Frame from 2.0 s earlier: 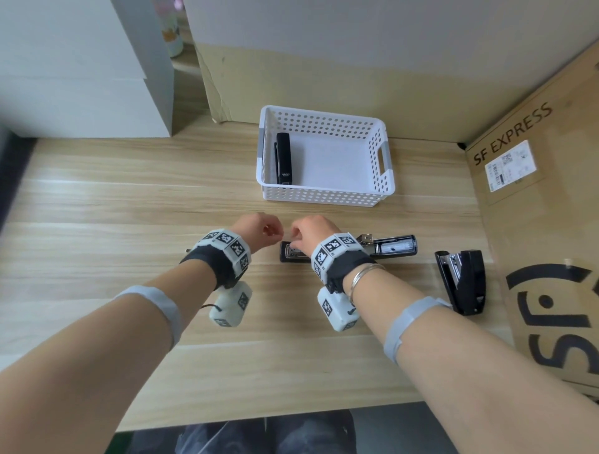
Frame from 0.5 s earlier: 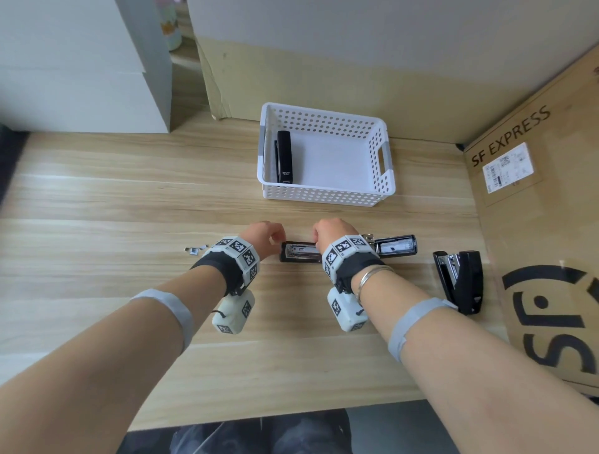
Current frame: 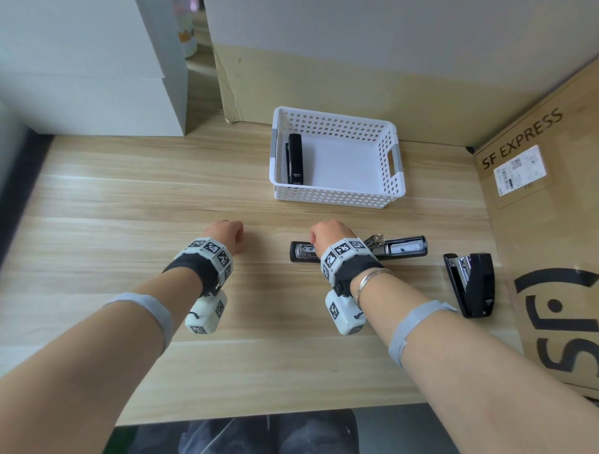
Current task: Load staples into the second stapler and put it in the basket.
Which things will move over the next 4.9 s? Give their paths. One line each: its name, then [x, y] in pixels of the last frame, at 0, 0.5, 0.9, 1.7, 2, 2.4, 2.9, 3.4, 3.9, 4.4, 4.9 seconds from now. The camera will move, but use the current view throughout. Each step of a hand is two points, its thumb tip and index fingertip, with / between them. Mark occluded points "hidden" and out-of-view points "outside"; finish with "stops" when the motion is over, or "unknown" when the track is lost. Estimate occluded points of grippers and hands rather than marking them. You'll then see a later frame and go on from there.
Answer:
left hand: [235, 245]/[238, 240] [296, 234]/[298, 232] [300, 244]/[301, 235] [295, 250]/[298, 245] [287, 247]/[295, 243] [209, 242]/[227, 234] [237, 253]/[242, 246] [265, 243]/[265, 236] [304, 236]/[301, 224] [304, 241]/[301, 230] [288, 242]/[299, 243]
right hand: [326, 243]/[315, 244] [298, 237]/[299, 230] [313, 246]/[312, 245] [309, 246]/[312, 248] [336, 241]/[321, 239] [325, 239]/[311, 236] [324, 242]/[311, 243] [324, 239]/[307, 243] [301, 233]/[302, 230] [307, 244]/[305, 237] [307, 246]/[304, 245]

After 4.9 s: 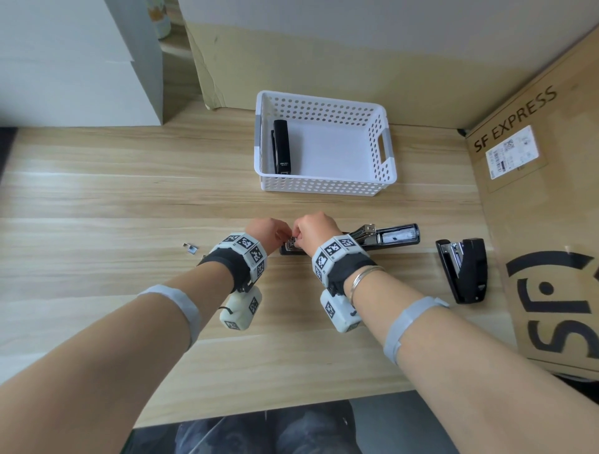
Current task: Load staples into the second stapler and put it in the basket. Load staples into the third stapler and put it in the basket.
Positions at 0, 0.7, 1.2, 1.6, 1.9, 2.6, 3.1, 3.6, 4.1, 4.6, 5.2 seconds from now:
grey-topped black stapler: [351, 241] [350, 240] [350, 242] [348, 242] [323, 240] [308, 237] [309, 209] [320, 126] [310, 136] [312, 145] [312, 145]
glossy black stapler: [463, 270] [463, 270] [463, 270] [463, 270] [463, 270] [463, 270] [463, 270] [463, 270] [463, 270] [485, 257] [502, 246]
left hand: [277, 235]/[289, 235] [275, 233]/[290, 233] [288, 254]/[288, 232] [289, 248]/[290, 228] [290, 248]/[291, 228] [291, 252]/[290, 231] [280, 221]/[289, 195] [267, 136]/[269, 121] [258, 133]/[263, 126] [275, 131]/[282, 128] [340, 217]/[350, 219]
right hand: [297, 238]/[294, 237] [297, 237]/[298, 236] [361, 202]/[354, 208] [394, 240]/[384, 225] [343, 231]/[337, 223] [320, 259]/[317, 233] [328, 230]/[322, 208] [316, 152]/[332, 132] [303, 158]/[321, 144] [340, 134]/[350, 131] [441, 246]/[446, 229]

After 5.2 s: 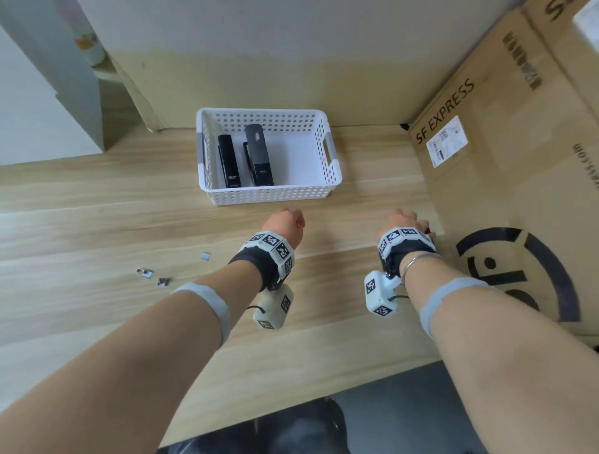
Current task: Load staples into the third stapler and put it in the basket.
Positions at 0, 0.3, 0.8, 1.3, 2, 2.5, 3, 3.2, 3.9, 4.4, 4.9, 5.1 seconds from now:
glossy black stapler: [426, 234] [403, 243] [301, 227] [265, 244] [277, 242] [265, 243] [280, 246] [274, 252] [292, 246] stops
short silver staple strip: [206, 256] [206, 256] [206, 256] [206, 256] [206, 256] [206, 256] [206, 256] [206, 256] hidden hidden [241, 254] [242, 254]
left hand: [292, 223]/[302, 224] [294, 235]/[302, 237] [263, 234]/[268, 225] [247, 252]/[247, 239] [250, 250]/[246, 243] [241, 252]/[241, 245] [213, 253]/[219, 245] [179, 259]/[198, 252] [213, 249]/[217, 245] [237, 242]/[229, 232] [230, 247]/[231, 242] [232, 250]/[231, 250]
right hand: [391, 238]/[394, 222] [412, 246]/[421, 227] [314, 218]/[302, 211] [263, 251]/[253, 228] [304, 241]/[306, 237] [277, 256]/[255, 236] [288, 254]/[274, 244] [242, 243]/[249, 235] [241, 237]/[251, 244] [232, 243]/[237, 239] [245, 251]/[243, 249] [243, 248]/[242, 245]

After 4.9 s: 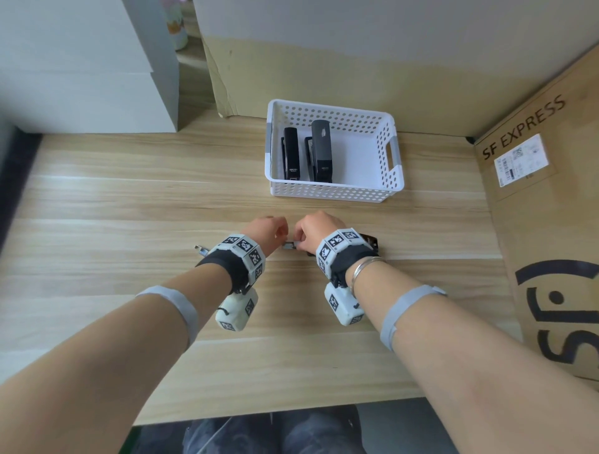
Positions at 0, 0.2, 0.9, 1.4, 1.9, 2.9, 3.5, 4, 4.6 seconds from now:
short silver staple strip: [202, 250] [202, 250] [202, 250] hidden hidden [290, 244] [291, 245] hidden hidden
left hand: [284, 236]/[284, 232] [284, 240]/[282, 240] [286, 239]/[283, 239] [248, 232]/[257, 230] [203, 247]/[210, 245] [284, 237]/[281, 230] [285, 239]/[283, 235] [285, 240]/[282, 236] [221, 253]/[226, 247]
right hand: [298, 243]/[295, 240] [296, 239]/[295, 237] [291, 238]/[298, 239] [308, 235]/[306, 233] [303, 237]/[294, 239] [298, 240]/[298, 238] [295, 246]/[300, 238] [305, 242]/[304, 239] [299, 232]/[296, 236]

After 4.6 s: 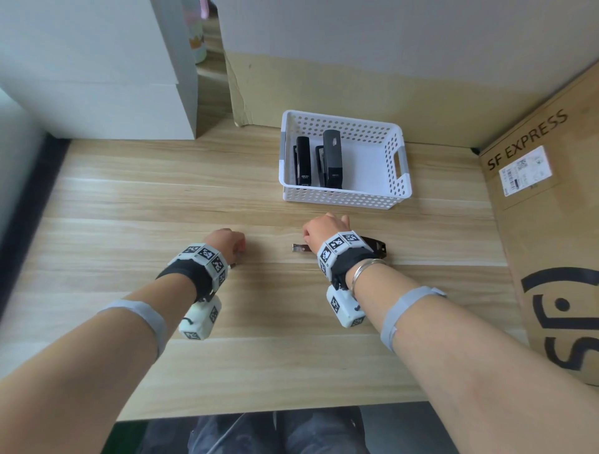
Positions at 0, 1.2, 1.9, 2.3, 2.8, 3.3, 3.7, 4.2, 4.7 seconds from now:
small dark staple strip: hidden hidden [232, 265] [238, 259] [251, 258] [297, 229] [304, 246] hidden hidden
left hand: [235, 255]/[240, 249] [291, 249]/[291, 243] [239, 247]/[246, 243] [236, 253]/[236, 252] [246, 262]/[244, 257] [296, 236]/[295, 229] [272, 241]/[273, 229] [266, 241]/[270, 237] [285, 228]/[289, 234]
right hand: [310, 235]/[307, 240] [307, 242]/[303, 243] [317, 243]/[312, 235] [318, 237]/[307, 234] [319, 241]/[310, 235] [298, 234]/[299, 228] [304, 242]/[304, 243] [299, 241]/[303, 243] [291, 237]/[293, 227]

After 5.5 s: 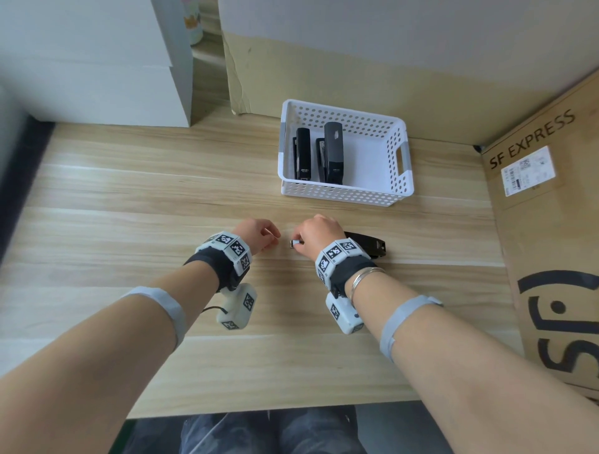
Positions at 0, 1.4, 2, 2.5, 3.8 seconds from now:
glossy black stapler: [355, 245] [355, 245] [348, 246] [348, 248] [365, 195]
left hand: [268, 236]/[278, 237] [267, 236]/[281, 237] [289, 240]/[294, 233] [307, 247]/[308, 240] [327, 178]/[330, 182]
right hand: [295, 237]/[291, 239] [302, 237]/[304, 241] [371, 253]/[365, 248] [372, 252]/[368, 252] [367, 207]/[367, 190]

